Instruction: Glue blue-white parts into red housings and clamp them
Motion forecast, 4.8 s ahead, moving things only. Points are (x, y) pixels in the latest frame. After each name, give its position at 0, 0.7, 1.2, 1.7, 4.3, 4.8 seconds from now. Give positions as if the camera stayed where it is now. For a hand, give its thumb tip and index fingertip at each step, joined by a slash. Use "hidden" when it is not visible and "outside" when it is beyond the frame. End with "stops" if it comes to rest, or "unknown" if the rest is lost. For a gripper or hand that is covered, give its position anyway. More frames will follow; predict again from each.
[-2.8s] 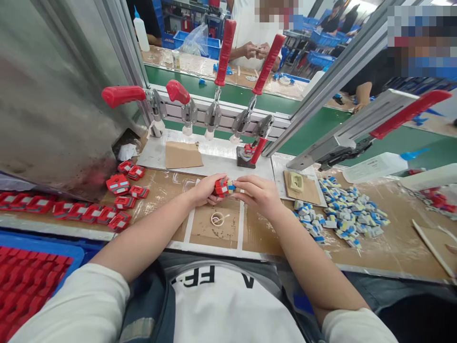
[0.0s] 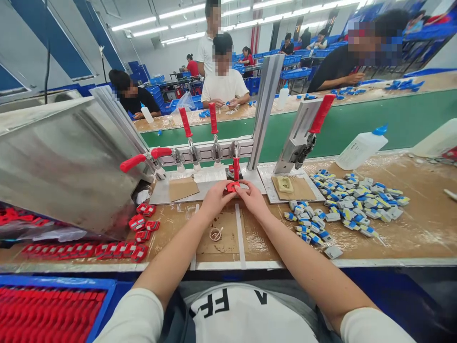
red plastic housing: (231, 188) (231, 180) (230, 169) stops
red plastic housing: (152, 226) (152, 226) (152, 226) (152, 226) (217, 192) (217, 197)
red toggle clamp handle: (236, 169) (242, 161) (241, 155) (240, 163) (234, 170) (234, 170)
left hand: (235, 193)/(234, 184) (236, 184)/(238, 174) (236, 173)/(234, 166) (237, 172)/(237, 166) (201, 186)/(212, 183) (223, 198)/(220, 191)
right hand: (237, 186)/(239, 181) (243, 165)/(243, 159) (242, 156)/(239, 151) (239, 168)/(239, 168) (215, 240)/(223, 242) (218, 221)/(232, 223)

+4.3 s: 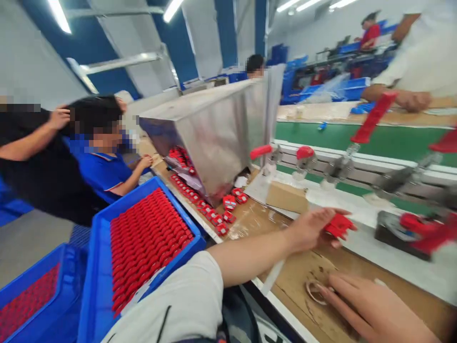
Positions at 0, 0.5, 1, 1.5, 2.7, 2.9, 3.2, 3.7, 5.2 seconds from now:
red plastic housing: (338, 226) (333, 230) (337, 252) (336, 251) (339, 248) (337, 249) (338, 249) (337, 249) (334, 238)
thin glue applicator stick: hidden (340, 288) (374, 254) (376, 256) (373, 261) (370, 255) (368, 254) (365, 255) (324, 286)
left hand: (333, 212)/(346, 215) (366, 251)/(357, 234) (359, 272)/(355, 258) (358, 270)/(353, 256) (358, 266)/(357, 255) (357, 266)/(355, 256) (356, 266)/(354, 256) (356, 267)/(354, 257) (365, 262)/(353, 246)
right hand: (314, 292)/(326, 305) (338, 276)/(370, 305) (390, 249)/(401, 277) (389, 251)/(398, 275) (388, 253)/(396, 281) (386, 248)/(390, 273) (379, 246)/(385, 270) (376, 246)/(384, 271) outside

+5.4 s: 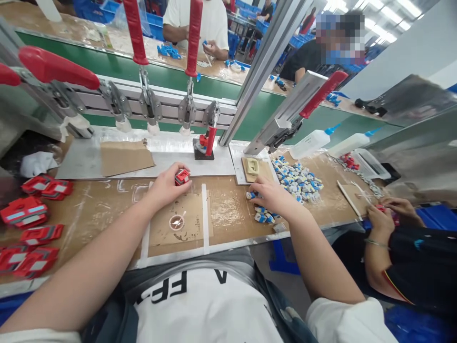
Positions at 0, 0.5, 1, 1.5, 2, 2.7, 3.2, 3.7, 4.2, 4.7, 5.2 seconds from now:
red plastic housing: (182, 176) (179, 176) (183, 179) (185, 185) (180, 183) (193, 180) (197, 174) (192, 156) (202, 146) stops
blue-white plastic part: (252, 195) (192, 173) (192, 178) (191, 185) (192, 185) (193, 185) (196, 180) hidden hidden hidden hidden
red toggle clamp handle: (211, 141) (211, 141) (211, 141) (211, 141) (211, 141) (211, 141) (211, 141) (211, 141) (220, 140) (222, 137) (222, 135)
left hand: (192, 183)/(188, 174) (185, 181)/(183, 171) (186, 188)/(189, 176) (185, 195)/(194, 186) (195, 185)/(192, 183) (193, 186)/(199, 170) (198, 182)/(199, 169) (200, 163)/(196, 153) (208, 153)/(206, 145) (207, 153)/(206, 143) (205, 149)/(204, 142)
right hand: (251, 199)/(250, 194) (193, 172)/(189, 168) (193, 182)/(188, 174) (194, 188)/(185, 181) (193, 188)/(181, 175) (195, 176)/(194, 170) (201, 170)/(198, 169) (215, 152)/(214, 153) (226, 148)/(228, 146) (228, 148)/(229, 145) (229, 140)/(220, 134)

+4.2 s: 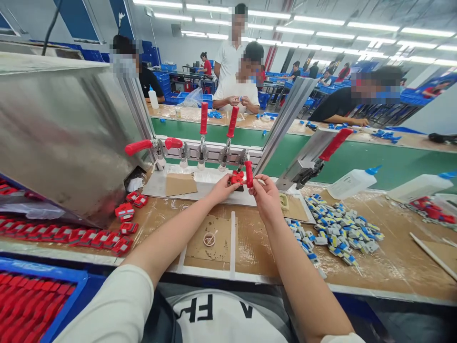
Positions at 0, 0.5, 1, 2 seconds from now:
right hand: (253, 180)/(255, 179) (254, 180)/(256, 178) (254, 175)/(249, 170) (253, 173)/(250, 174)

